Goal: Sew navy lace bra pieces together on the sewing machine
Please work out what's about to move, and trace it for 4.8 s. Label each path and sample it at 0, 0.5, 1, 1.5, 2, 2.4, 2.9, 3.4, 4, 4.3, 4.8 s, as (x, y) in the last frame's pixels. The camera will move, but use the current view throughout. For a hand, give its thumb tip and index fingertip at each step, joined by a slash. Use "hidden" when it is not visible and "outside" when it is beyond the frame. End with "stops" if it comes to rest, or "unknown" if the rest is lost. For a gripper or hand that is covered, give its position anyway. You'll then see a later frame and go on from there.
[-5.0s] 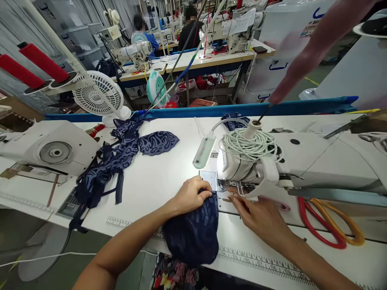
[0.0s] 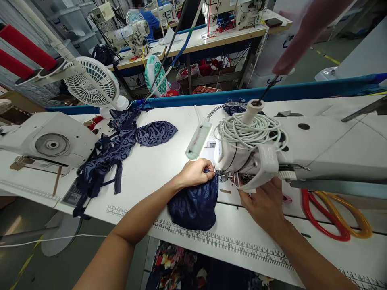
navy lace bra cup pair: (194, 204) (193, 206) (196, 202) (188, 213) (199, 254) (209, 280) outside (238, 287) (238, 286) (236, 283) (171, 184)
left hand: (212, 174)/(212, 175) (213, 175)/(211, 176) (209, 171)/(211, 172) (206, 178)/(204, 181) (218, 226)/(213, 224) (227, 271)/(219, 265) outside outside/(245, 264) (250, 276)/(239, 265) (244, 271)/(233, 264) (172, 152)/(176, 149)

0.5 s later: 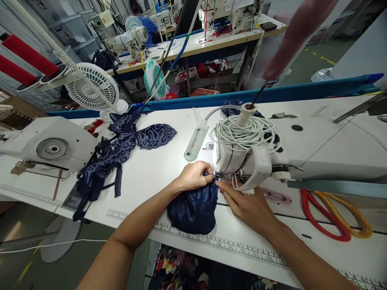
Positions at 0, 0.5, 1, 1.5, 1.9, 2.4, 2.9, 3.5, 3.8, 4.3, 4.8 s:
navy lace bra cup pair: (193, 208) (196, 204) (188, 215) (199, 256) (210, 281) outside (238, 288) (238, 287) (236, 285) (171, 185) (157, 157)
left hand: (212, 176)/(210, 178) (209, 173)/(210, 173) (205, 180)/(203, 182) (217, 227)/(212, 226) (226, 273)/(218, 268) outside outside/(245, 265) (250, 278)/(239, 267) (243, 272)/(234, 266) (171, 154)/(175, 152) (124, 147)/(119, 145)

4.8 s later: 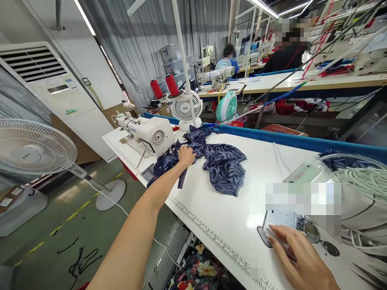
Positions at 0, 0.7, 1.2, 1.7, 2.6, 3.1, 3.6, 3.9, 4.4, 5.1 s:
long navy lace bra band: (181, 157) (158, 119) (293, 272) (298, 273) (304, 275) (306, 274) (313, 280) (313, 277) stops
left hand: (196, 152)/(192, 149) (148, 96)/(143, 82) (258, 250)/(257, 209) (209, 205)/(206, 194) outside outside/(311, 277) outside/(310, 280) outside/(313, 279) outside/(312, 278) outside/(312, 281)
right hand: (273, 242)/(269, 229) (282, 246)/(274, 238) outside unknown

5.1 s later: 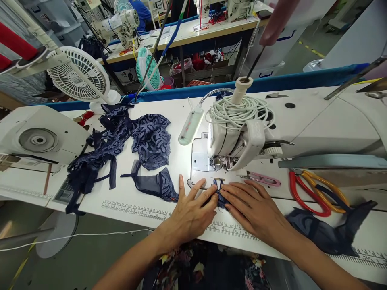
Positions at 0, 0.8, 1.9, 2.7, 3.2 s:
long navy lace bra band: (220, 194) (221, 203) (231, 226) (222, 217) (224, 216)
left hand: (216, 211)/(219, 197) (209, 198)/(210, 202) (242, 231)/(230, 228) (214, 213)/(213, 219) (215, 217)/(217, 223)
right hand: (231, 202)/(219, 192) (235, 207)/(228, 191) (233, 223)/(227, 195) (224, 215)/(226, 211) (227, 212)/(221, 204)

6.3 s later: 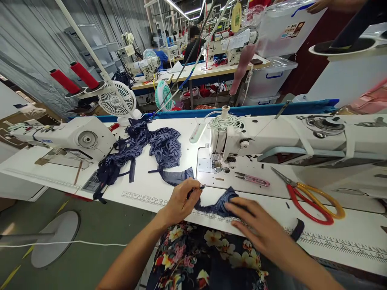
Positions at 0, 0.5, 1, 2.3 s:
long navy lace bra band: (209, 205) (213, 190) (219, 190) (219, 196)
left hand: (197, 190)/(200, 190) (184, 187)/(190, 179) (224, 225)/(223, 196) (189, 214)/(189, 198)
right hand: (241, 218)/(231, 205) (288, 216)/(269, 213) (283, 194)/(264, 189) (250, 217)/(234, 206)

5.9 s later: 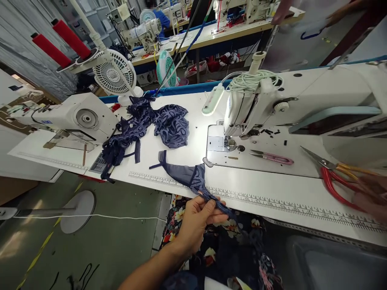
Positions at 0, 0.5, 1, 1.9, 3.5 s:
long navy lace bra band: (204, 190) (210, 194) (213, 196) (217, 195) (236, 195)
red and yellow handled scissors: hidden (272, 239) (280, 240) (298, 241) (312, 222)
left hand: (218, 199)/(220, 201) (228, 208)/(227, 215) (232, 210)/(234, 219) (233, 210)/(238, 214) (216, 169)/(229, 174)

